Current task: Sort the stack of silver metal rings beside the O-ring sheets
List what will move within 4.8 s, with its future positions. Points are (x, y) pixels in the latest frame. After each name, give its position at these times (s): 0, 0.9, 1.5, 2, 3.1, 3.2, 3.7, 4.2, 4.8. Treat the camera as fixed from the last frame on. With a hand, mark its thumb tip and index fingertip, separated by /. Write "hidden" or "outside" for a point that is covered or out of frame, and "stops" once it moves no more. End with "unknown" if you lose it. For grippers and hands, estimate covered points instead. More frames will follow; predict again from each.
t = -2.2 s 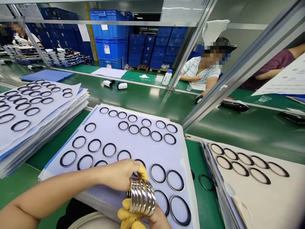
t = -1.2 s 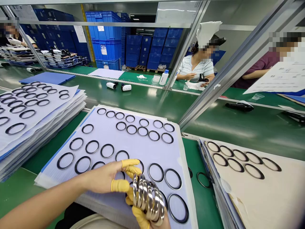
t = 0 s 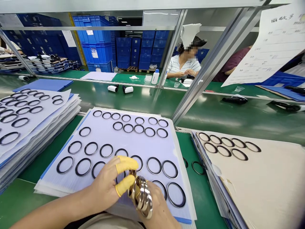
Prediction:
stack of silver metal rings: (142, 196) (154, 191) (144, 193) (135, 220) (140, 220) (139, 223) (150, 217) (142, 206) (141, 207)
left hand: (132, 176)/(137, 172) (122, 166)/(120, 167) (129, 226)/(140, 228) (121, 219)/outside (118, 215)/outside outside (133, 217)/outside (137, 202)/(132, 221) (121, 213)/(120, 217)
right hand: (140, 192)/(136, 205) (141, 186)/(134, 177) (125, 215)/(118, 189) outside/(120, 185) outside outside outside/(130, 185) outside/(121, 219) outside/(120, 195)

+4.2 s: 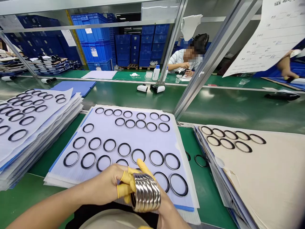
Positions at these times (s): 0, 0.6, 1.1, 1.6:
stack of silver metal rings: (145, 193) (145, 194) (156, 193) (159, 189)
left hand: (141, 189)/(137, 206) (126, 199)/(126, 203) (145, 188)/(151, 202) (144, 187)/(149, 208)
right hand: outside/(127, 205) outside/(124, 184) outside/(138, 168) (146, 209)/(139, 167)

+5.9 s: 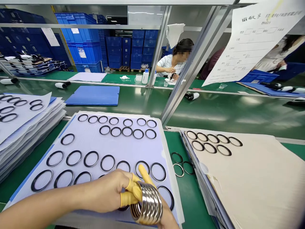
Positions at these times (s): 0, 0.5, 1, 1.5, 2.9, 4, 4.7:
stack of silver metal rings: (148, 204) (147, 194) (147, 204) (149, 204) (143, 203) (141, 197) (138, 192)
left hand: (144, 200)/(141, 217) (134, 193)/(130, 202) outside/(124, 225) (142, 220)/(132, 226) (126, 214)/outside (143, 206)/(141, 216) (136, 210)/(136, 195)

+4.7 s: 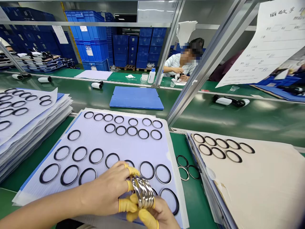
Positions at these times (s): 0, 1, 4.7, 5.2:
stack of silver metal rings: (143, 193) (130, 222) (144, 143) (149, 137)
left hand: (142, 211)/(141, 196) outside unknown
right hand: (139, 218)/(129, 209) outside/(111, 194) (140, 144)/(145, 149) (145, 142)/(145, 140)

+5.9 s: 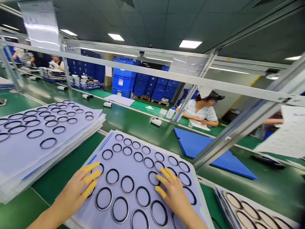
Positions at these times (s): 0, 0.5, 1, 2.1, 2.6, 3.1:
silver ring with dark inside: (107, 154) (109, 154) (124, 162) outside outside outside
silver ring with dark inside: outside outside (212, 228) hidden hidden outside
left hand: (94, 181)/(101, 173) (107, 158)/(106, 159) (119, 166)/(118, 166) (185, 226)/outside outside outside
right hand: (158, 186)/(157, 177) outside outside unknown

